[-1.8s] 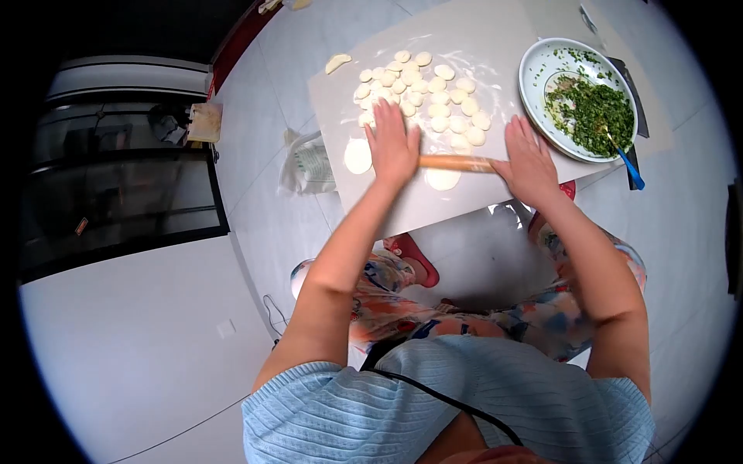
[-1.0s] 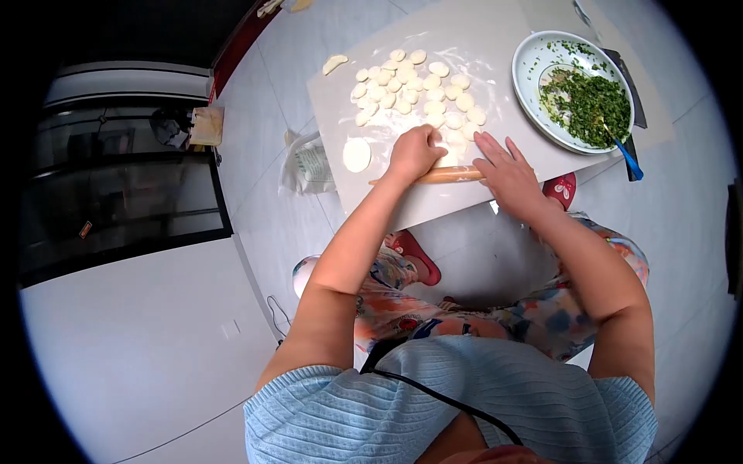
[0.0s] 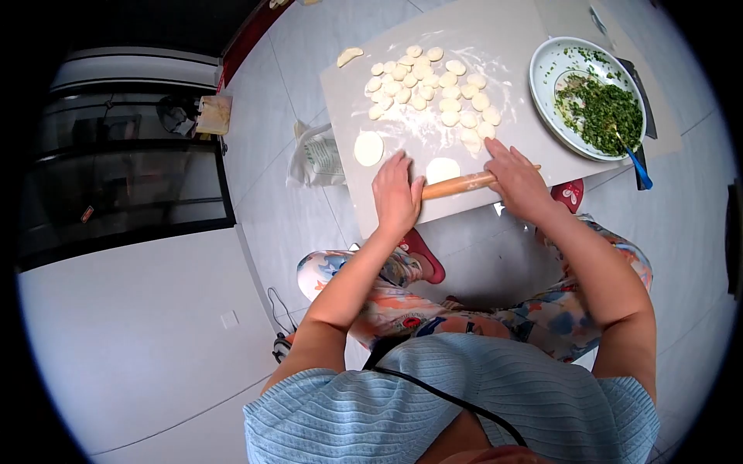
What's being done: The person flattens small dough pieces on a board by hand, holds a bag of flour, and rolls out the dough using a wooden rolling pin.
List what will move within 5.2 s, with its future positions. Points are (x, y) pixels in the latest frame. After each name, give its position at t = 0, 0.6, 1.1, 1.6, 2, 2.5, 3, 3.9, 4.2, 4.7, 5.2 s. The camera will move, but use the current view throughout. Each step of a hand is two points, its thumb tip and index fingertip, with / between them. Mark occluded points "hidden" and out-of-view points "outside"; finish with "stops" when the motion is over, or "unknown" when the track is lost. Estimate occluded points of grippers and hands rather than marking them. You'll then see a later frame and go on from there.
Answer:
wooden rolling pin: (463, 184) (463, 175) (466, 184) (472, 185) (483, 182) (473, 190) (463, 157) (477, 185) (479, 183) (467, 153) (471, 151)
round dough piece: (442, 174) (445, 168) (444, 173) (377, 154) stops
round dough piece: (470, 137) (470, 137) (470, 137) (470, 137) (471, 140) (445, 179) (447, 167) (426, 136) (458, 169) (458, 164) (459, 149)
left hand: (422, 180)/(409, 160) (424, 155)/(403, 126) (443, 167)/(440, 159) (378, 143)/(376, 138) (467, 146)/(463, 133) (428, 190)/(434, 175) (427, 121)/(407, 96) (431, 147)/(420, 124) (453, 187)/(445, 151) (423, 125)/(397, 104) (430, 109)/(404, 88)
right hand: (494, 182)/(489, 166) (489, 174)/(500, 134) (496, 184)/(485, 171) (504, 181)/(492, 174) (509, 180)/(500, 173) (501, 187)/(494, 179) (482, 152)/(493, 113) (505, 177)/(491, 168) (501, 176)/(494, 165) (488, 155)/(498, 120) (496, 147)/(512, 112)

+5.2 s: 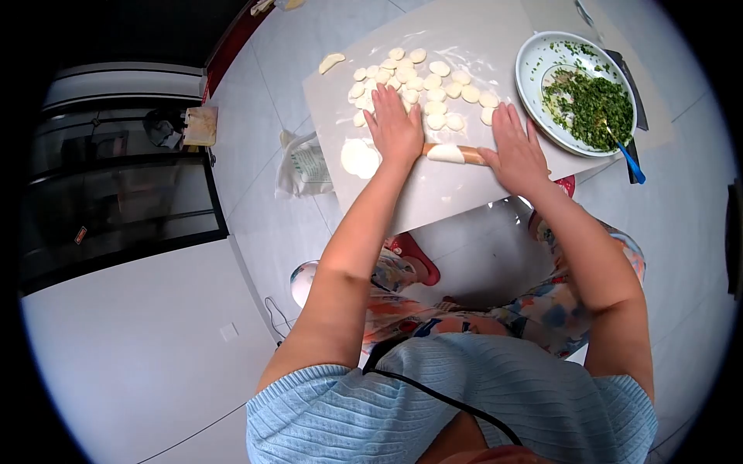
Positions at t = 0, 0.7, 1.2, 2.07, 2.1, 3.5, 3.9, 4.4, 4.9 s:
wooden rolling pin: (459, 154) (470, 182) (469, 194) (460, 174) (459, 177) (448, 153) (451, 170) (447, 190) (452, 191)
round dough piece: (446, 153) (446, 173) (446, 181) (443, 165) (442, 165) (440, 169) (443, 161) (390, 172) (359, 159)
round dough piece: (360, 118) (360, 118) (360, 118) (360, 118) (360, 118) (360, 118) (360, 118) (360, 118) (381, 121)
left hand: (414, 113)/(387, 93) (436, 167)/(434, 160) (433, 200)/(432, 174) (427, 169)/(408, 141) (427, 177)/(407, 150) (415, 128)/(387, 107) (435, 151)/(426, 138) (379, 163)/(373, 162) (394, 138)/(388, 119)
right hand: (484, 149)/(499, 113) (495, 175)/(484, 164) (492, 183)/(481, 175) (491, 164)/(497, 125) (488, 167)/(493, 127) (482, 141)/(490, 105) (483, 170)/(475, 145) (481, 176)/(467, 167) (481, 178)/(470, 169)

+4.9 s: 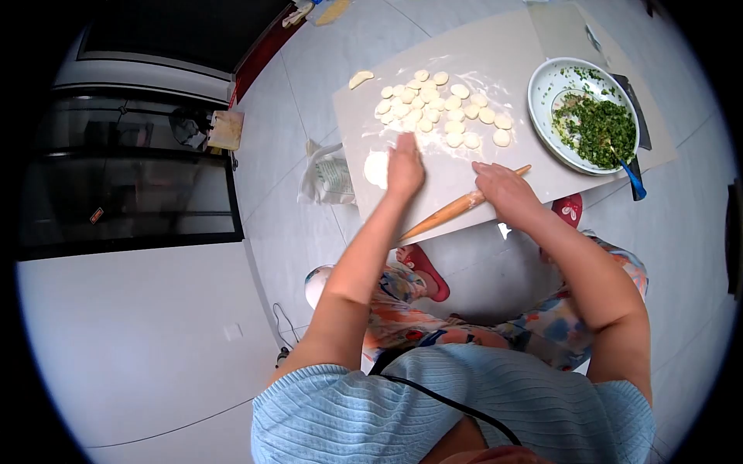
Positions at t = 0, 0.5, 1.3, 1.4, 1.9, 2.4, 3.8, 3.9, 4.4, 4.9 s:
wooden rolling pin: (467, 203) (476, 201) (473, 190) (474, 191) (483, 205) (473, 170) (472, 166) (475, 175) (477, 175) (474, 170)
round dough piece: (405, 136) (463, 191) (465, 183) (462, 180) (465, 190) (466, 180) stops
left hand: (416, 153)/(412, 135) (440, 192)/(435, 167) (466, 180)/(460, 167) (464, 180)/(459, 170) (451, 198)/(451, 188) (437, 142)/(412, 121) (438, 136)/(413, 116) (446, 158)/(422, 135) (446, 166)/(422, 142) (444, 146)/(418, 124)
right hand: (494, 191)/(484, 183) (507, 197)/(496, 183) (492, 192)/(488, 164) (494, 192)/(489, 171) (505, 198)/(497, 182) (491, 165)/(501, 131) (495, 161)/(506, 124) (501, 169)/(513, 131) stops

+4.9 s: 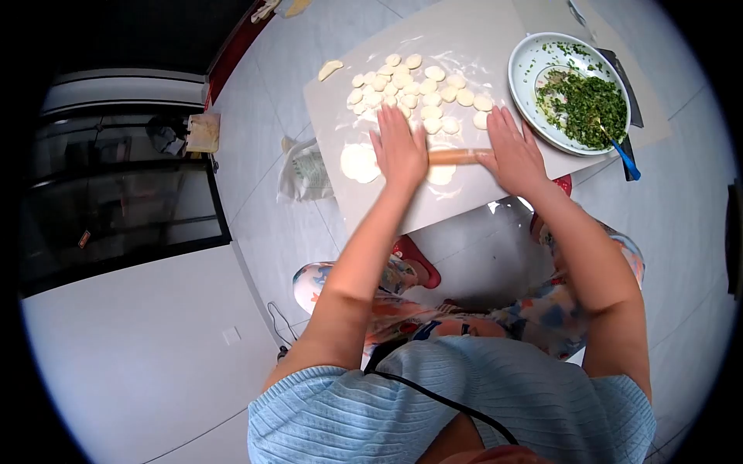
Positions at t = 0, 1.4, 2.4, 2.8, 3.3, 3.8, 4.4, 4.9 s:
wooden rolling pin: (455, 157) (458, 176) (467, 194) (463, 183) (470, 186) (462, 175) (452, 165) (447, 162)
round dough piece: (441, 166) (364, 164) stops
round dough piece: (450, 124) (450, 124) (443, 162) (440, 177) (436, 180) (446, 181) (451, 172) (447, 172)
left hand: (420, 134)/(391, 113) (358, 159)/(355, 157) (464, 163)/(465, 130) (459, 140)/(455, 107) (437, 177)/(428, 170) (429, 178)/(418, 156) (418, 154)/(394, 131) (409, 147)/(382, 127)
right hand: (482, 154)/(493, 116) (491, 169)/(475, 160) (493, 181)/(476, 170) (492, 174)/(478, 168) (498, 176)/(484, 170) (483, 174)/(476, 157) unknown

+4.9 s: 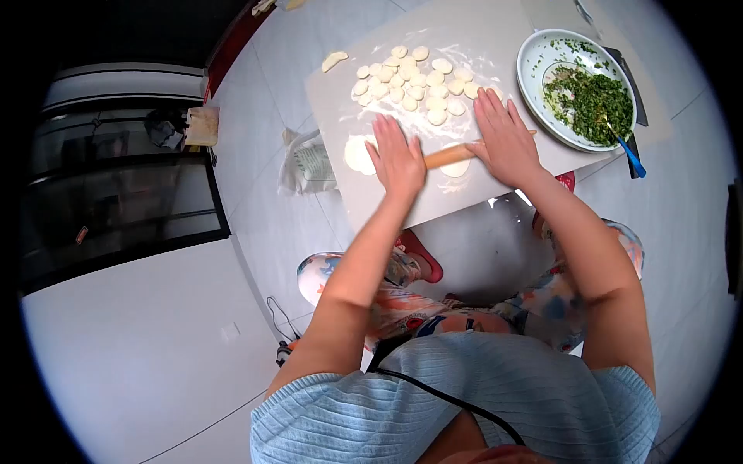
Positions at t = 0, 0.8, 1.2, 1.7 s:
wooden rolling pin: (455, 154) (467, 165) (465, 151) (464, 151)
right hand: (473, 145)/(481, 104) (490, 151)/(500, 111) (491, 146)/(504, 106) (491, 144)/(506, 108)

